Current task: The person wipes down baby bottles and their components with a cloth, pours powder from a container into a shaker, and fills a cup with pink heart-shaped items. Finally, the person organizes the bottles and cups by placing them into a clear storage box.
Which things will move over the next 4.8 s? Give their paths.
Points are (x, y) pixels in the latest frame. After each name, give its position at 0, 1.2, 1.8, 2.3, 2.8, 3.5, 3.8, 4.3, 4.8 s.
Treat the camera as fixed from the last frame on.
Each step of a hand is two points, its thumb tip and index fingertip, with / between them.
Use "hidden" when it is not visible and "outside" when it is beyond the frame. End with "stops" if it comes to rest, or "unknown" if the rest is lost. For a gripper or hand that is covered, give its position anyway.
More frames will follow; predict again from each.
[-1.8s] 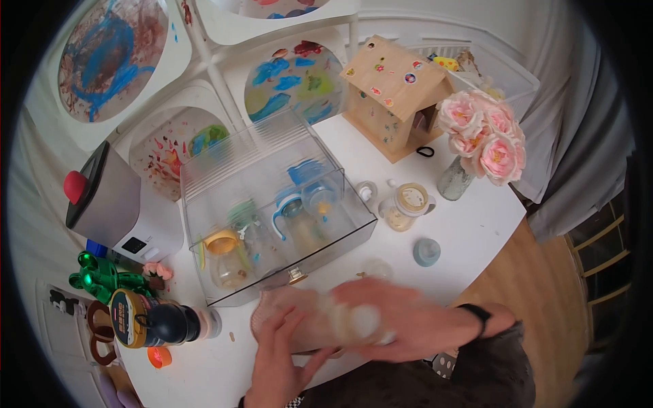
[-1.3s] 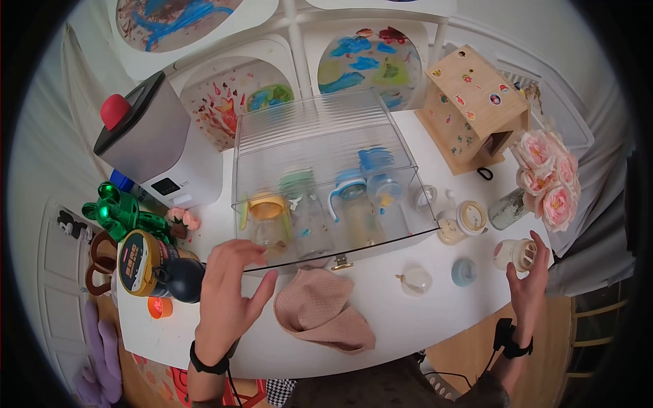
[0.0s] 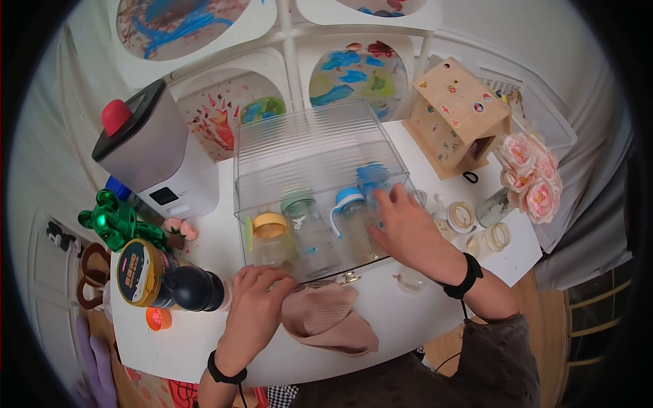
blue and yellow sippy cup lid with handles and straw: (372, 178) (374, 206) (316, 276) (342, 330) (340, 336) (375, 319) (366, 343) (349, 324) (364, 324)
clear sippy cup body: (382, 204) (399, 209) (358, 321) (310, 350) (306, 355) (330, 342) (327, 368) (306, 343) (292, 348)
left hand: (287, 293)/(291, 284) (288, 296)/(292, 285) (348, 358)/(307, 288) (331, 371)/(291, 311) (326, 380)/(295, 314) (330, 378)/(309, 327) (321, 391)/(336, 349) (314, 369)/(280, 325) (288, 377)/(278, 341)
right hand: (373, 233)/(377, 199) (388, 227)/(403, 189) (357, 363)/(372, 287) (328, 366)/(314, 311) (329, 365)/(313, 319) (365, 361)/(354, 297) (383, 384)/(343, 334) (340, 366)/(321, 302) (365, 368)/(330, 316)

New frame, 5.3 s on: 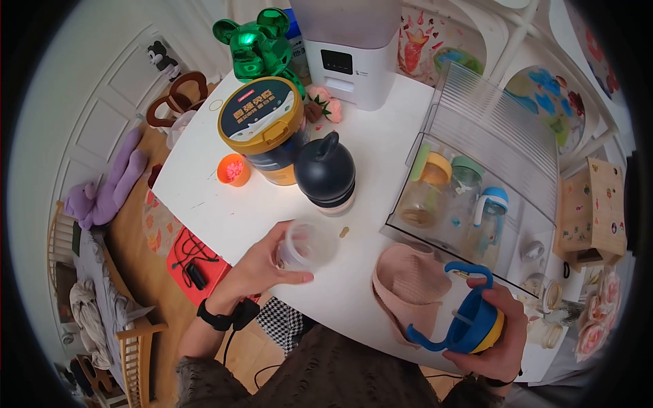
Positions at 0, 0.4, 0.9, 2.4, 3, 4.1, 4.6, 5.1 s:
pink cloth: (410, 291) (410, 291) (410, 291) (413, 291) (392, 329) (397, 298) (400, 318) (409, 275)
blue and yellow sippy cup lid with handles and straw: (474, 320) (471, 313) (457, 322) (332, 303) (390, 299) (380, 306) (360, 282) (392, 321)
clear sippy cup body: (307, 246) (291, 238) stops
left hand: (313, 279)/(306, 234) (308, 267)/(292, 223) (305, 329)/(291, 274) (355, 357)/(339, 256) (389, 353)/(403, 282) (411, 348)/(357, 267) (378, 317)/(348, 232) (388, 346)/(407, 305)
right hand: (440, 365)/(486, 296) (439, 352)/(485, 282) (430, 354)/(476, 289) (420, 329)/(427, 321) (386, 348)/(388, 309) (417, 302)/(407, 259) (434, 305)/(428, 289) (451, 324)/(467, 275)

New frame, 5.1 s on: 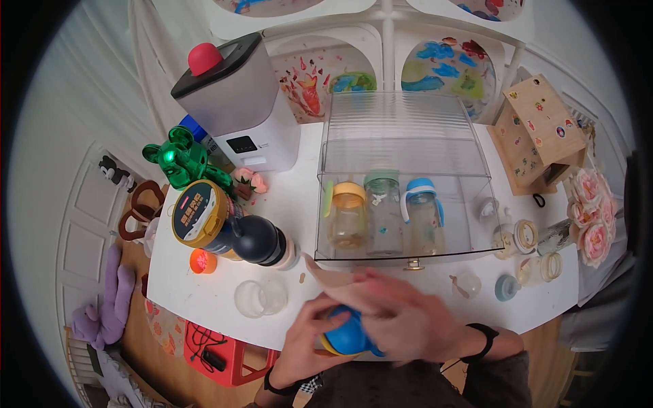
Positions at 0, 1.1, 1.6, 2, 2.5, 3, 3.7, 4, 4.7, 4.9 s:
pink cloth: (352, 291) (390, 300) (396, 303) (396, 303) (396, 303) (396, 303) (396, 303) (396, 303) (386, 302) (388, 305)
blue and yellow sippy cup lid with handles and straw: (347, 331) (360, 342) (447, 341) (567, 329) (560, 293) (549, 274) (545, 289) (544, 290) (547, 284) (547, 284)
clear sippy cup body: (261, 297) (261, 297) (261, 297) (261, 297) (261, 297) (261, 297) (261, 297) (261, 297) (261, 300) (261, 318)
left hand: (360, 353)/(347, 314) (368, 360)/(360, 327) (416, 370)/(435, 349) (424, 355)/(431, 343) (391, 336)/(404, 303) (389, 335)/(399, 299) (361, 324)/(359, 314) (349, 331)/(339, 322) (278, 314)/(232, 286) (284, 328)/(237, 298)
right hand: (386, 316)/(371, 273) (431, 346)/(433, 290) (439, 366)/(442, 324) (527, 364)/(573, 312) (550, 303)/(569, 279) (536, 286)/(555, 258) (541, 306)/(559, 266) (541, 308)/(559, 270) (394, 339)/(396, 304) (409, 331)/(404, 314)

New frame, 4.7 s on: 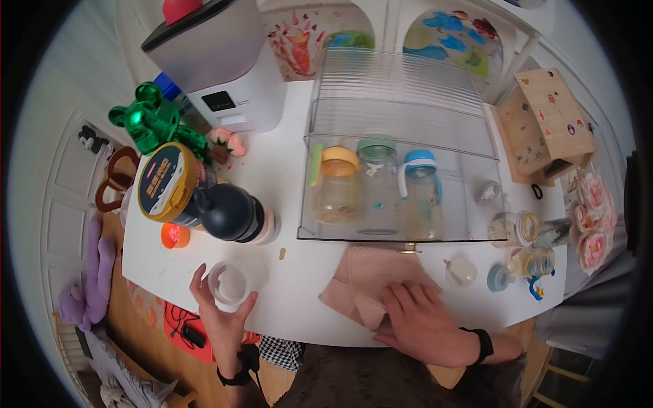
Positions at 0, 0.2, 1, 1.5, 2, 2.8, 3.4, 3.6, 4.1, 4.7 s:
pink cloth: (375, 286) (377, 287) (340, 322) (367, 308) (382, 270) (379, 272) (349, 293) (356, 295) (329, 292) (329, 292)
clear sippy cup body: (237, 280) (237, 303) hidden hidden (367, 323) (315, 317) (172, 276) (169, 268) stops
baby bottle with white and blue handles: (421, 201) (421, 201) (421, 201) (421, 201) (421, 201) (421, 201) (421, 201) (421, 201) (424, 197) (441, 186)
left hand: (256, 296)/(204, 265) (263, 314)/(210, 281) (363, 343)/(340, 285) (377, 350)/(341, 270) (368, 346)/(363, 282) (321, 343)/(292, 283) (181, 291)/(151, 261) (177, 284)/(147, 253) (220, 324)/(189, 290) (343, 323)/(356, 287)
right hand: (384, 329)/(389, 292) (400, 320)/(395, 302) (373, 348)/(347, 335) (382, 355)/(381, 261) (405, 300)/(396, 272) (397, 307)/(396, 294) (371, 328)/(348, 301) (367, 337)/(346, 304) (426, 213)/(447, 192) (444, 205)/(461, 161)

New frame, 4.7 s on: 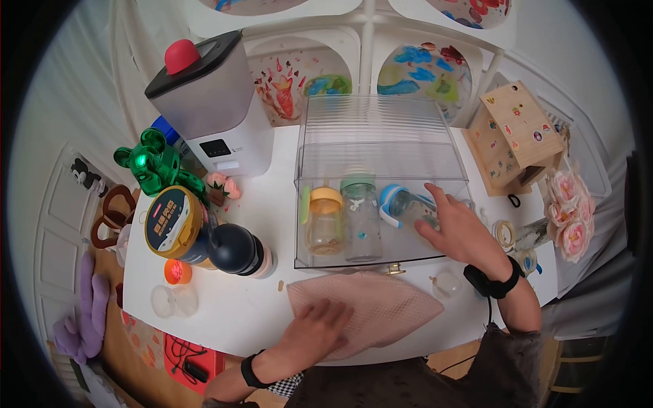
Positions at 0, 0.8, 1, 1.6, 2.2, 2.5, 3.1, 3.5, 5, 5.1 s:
pink cloth: (362, 311) (362, 311) (362, 311) (362, 311) (362, 311) (362, 311) (362, 311) (307, 311) (301, 329) (309, 326)
baby bottle with white and blue handles: (416, 211) (341, 315) (353, 325) (351, 352) (326, 337) (279, 319) (245, 309) stops
blue bottle collar with nipple: (391, 198) (352, 279) (400, 316) (400, 343) (398, 318) (373, 315) (372, 313) (372, 313) (362, 316) (354, 319)
left hand: (342, 342)/(350, 308) (365, 344)/(342, 285) (351, 346)/(344, 293) (348, 375)/(342, 293) (319, 368)/(320, 301) (296, 348)/(278, 305) (270, 327)/(242, 292) (255, 358)/(226, 337) (369, 340)/(348, 279) (363, 342)/(337, 278)
right hand: (419, 227)/(432, 187) (384, 357)/(383, 284) (383, 353)/(382, 284) (385, 368)/(382, 321) (400, 339)/(375, 323) (380, 331)/(366, 302) (383, 328)/(384, 277) (384, 328)/(384, 284) (386, 315)/(376, 285) (395, 308)/(386, 278)

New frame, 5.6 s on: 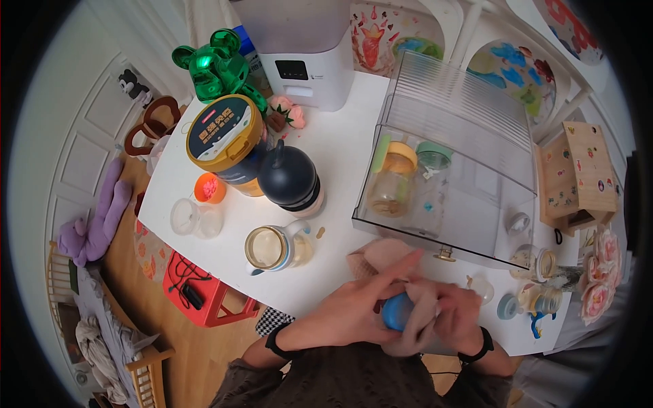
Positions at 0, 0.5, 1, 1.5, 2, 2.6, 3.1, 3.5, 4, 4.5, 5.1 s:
pink cloth: (410, 301) (418, 287) (426, 286) (383, 298) (367, 304) (394, 297) (382, 304) (385, 301) (398, 298) (427, 317) (491, 312)
baby bottle with white and blue handles: (278, 248) (278, 248) (278, 248) (278, 248) (278, 248) (278, 248) (293, 247) (297, 246) (306, 248) (334, 275) (374, 311)
blue bottle collar with nipple: (399, 311) (401, 296) (399, 293) (341, 360) (234, 255) (244, 228) stops
left hand: (393, 335)/(412, 248) (407, 313)/(400, 238) (398, 326)/(405, 261) (328, 379)/(349, 342) (243, 269)/(221, 244) (240, 255)/(215, 228) (294, 290)/(297, 277) (322, 304)/(315, 278) (307, 293)/(305, 283) (345, 331)/(343, 308) (362, 320)/(340, 311)
right hand: (431, 298)/(424, 282) (422, 311)/(419, 271) (401, 322)/(414, 275) (435, 297)/(428, 280) (432, 302)/(429, 292) (437, 295)/(443, 288) (436, 300)/(433, 293) (430, 299)/(428, 287) (428, 301)/(427, 285) (369, 339)/(385, 287) (450, 302)/(456, 276)

